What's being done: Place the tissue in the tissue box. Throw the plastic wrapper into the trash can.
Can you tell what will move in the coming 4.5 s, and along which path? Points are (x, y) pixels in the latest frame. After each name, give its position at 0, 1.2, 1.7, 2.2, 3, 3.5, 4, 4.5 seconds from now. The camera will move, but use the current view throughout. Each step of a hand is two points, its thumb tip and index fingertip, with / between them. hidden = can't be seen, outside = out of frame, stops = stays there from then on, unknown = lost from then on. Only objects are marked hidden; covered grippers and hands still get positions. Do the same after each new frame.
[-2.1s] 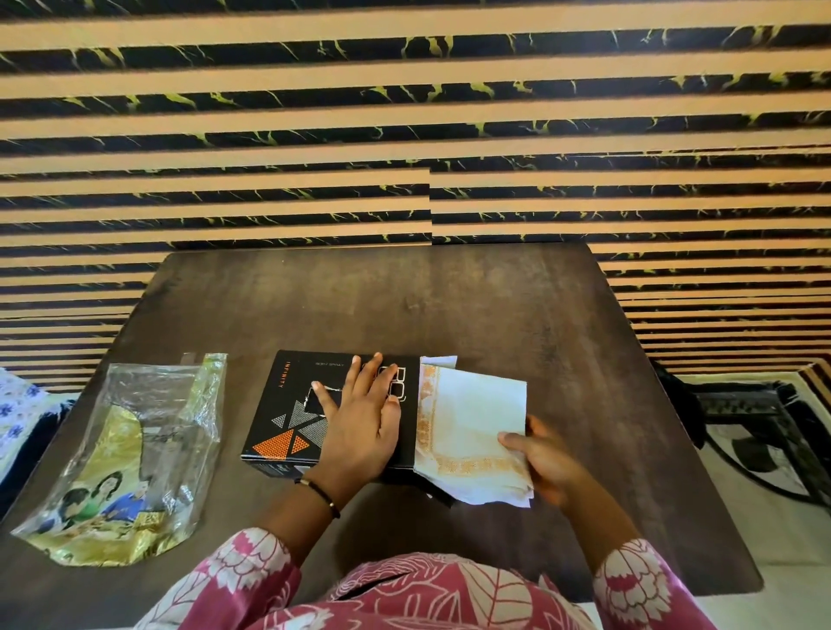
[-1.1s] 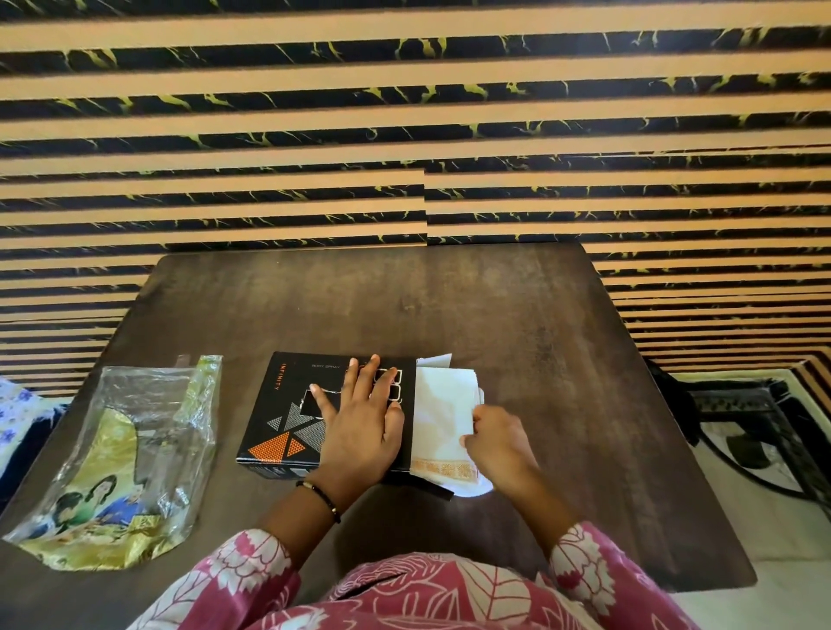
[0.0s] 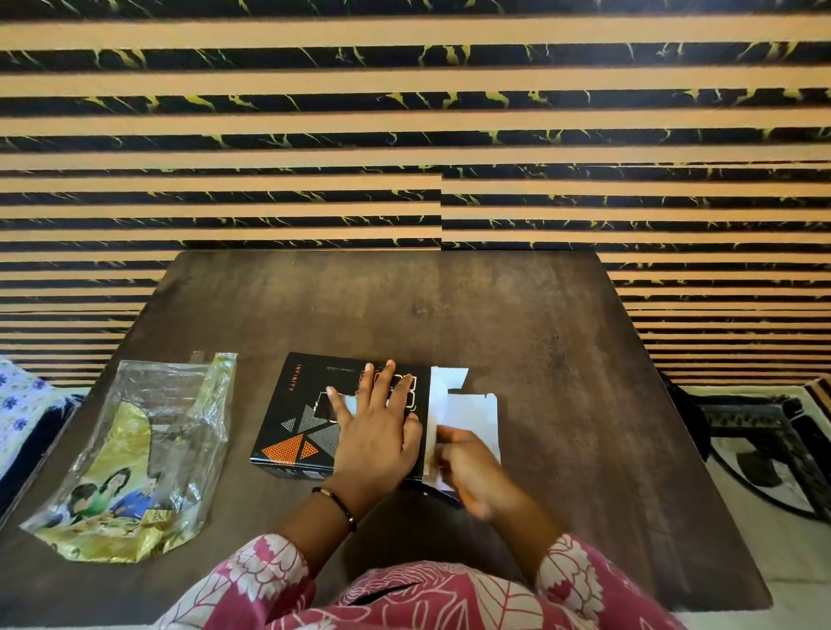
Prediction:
left hand: (412, 412)/(407, 368) (416, 409)/(409, 364) (437, 414)/(436, 373) (436, 415)/(437, 379) (442, 434)/(439, 386) (434, 412)/(421, 362) (434, 402)/(422, 361) (355, 408)/(358, 366)
right hand: (435, 449)/(410, 434) (457, 411)/(437, 391) (449, 478)/(431, 430) (448, 512)/(428, 452) (493, 429)/(490, 423) (429, 440)/(450, 388) (417, 451)/(428, 405) (377, 427)/(403, 386)

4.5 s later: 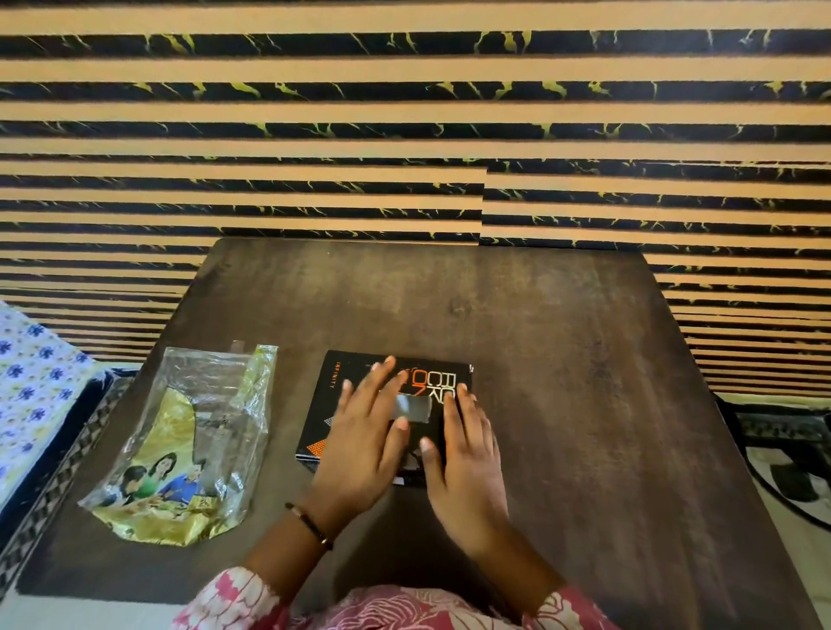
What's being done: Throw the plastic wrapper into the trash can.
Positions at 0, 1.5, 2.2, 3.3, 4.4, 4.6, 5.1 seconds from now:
black tissue box with orange triangles: (390, 414) (420, 256) stops
clear and gold plastic wrapper: (191, 447) (191, 447) (211, 463) (398, 404) (415, 380) (422, 389) (413, 406)
left hand: (402, 415)/(404, 371) (394, 240)/(382, 220) (296, 429)/(253, 407) (329, 435)/(303, 388) (373, 437)/(363, 373) (366, 437)/(377, 394) (368, 438)/(362, 415)
right hand: (423, 434)/(446, 392) (420, 241)/(445, 216) (366, 439)/(393, 392) (373, 471)/(378, 434) (402, 443)/(380, 415) (393, 444)/(377, 418) (382, 447)/(386, 404)

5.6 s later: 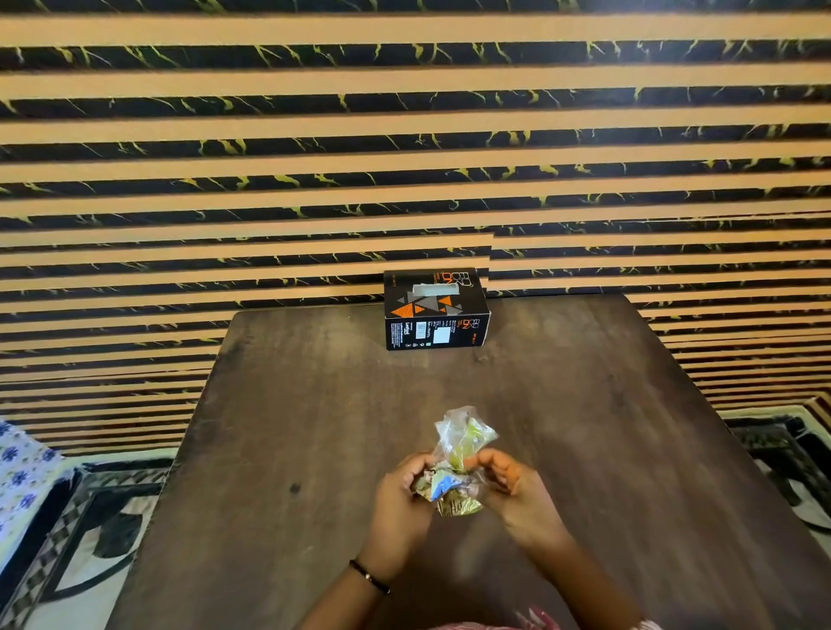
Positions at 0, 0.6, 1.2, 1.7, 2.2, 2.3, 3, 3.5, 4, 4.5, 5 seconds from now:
clear and gold plastic wrapper: (456, 465) (496, 522) outside outside outside outside outside outside outside (728, 437) (680, 460)
left hand: (450, 487)/(457, 456) (484, 547)/(464, 480) outside outside outside outside outside outside outside/(823, 394) (731, 457)/(701, 454) (696, 467)/(668, 454)
right hand: (469, 493)/(464, 465) (503, 543)/(504, 523) outside outside outside outside outside outside outside (737, 438)/(734, 428) (683, 459)/(669, 455)

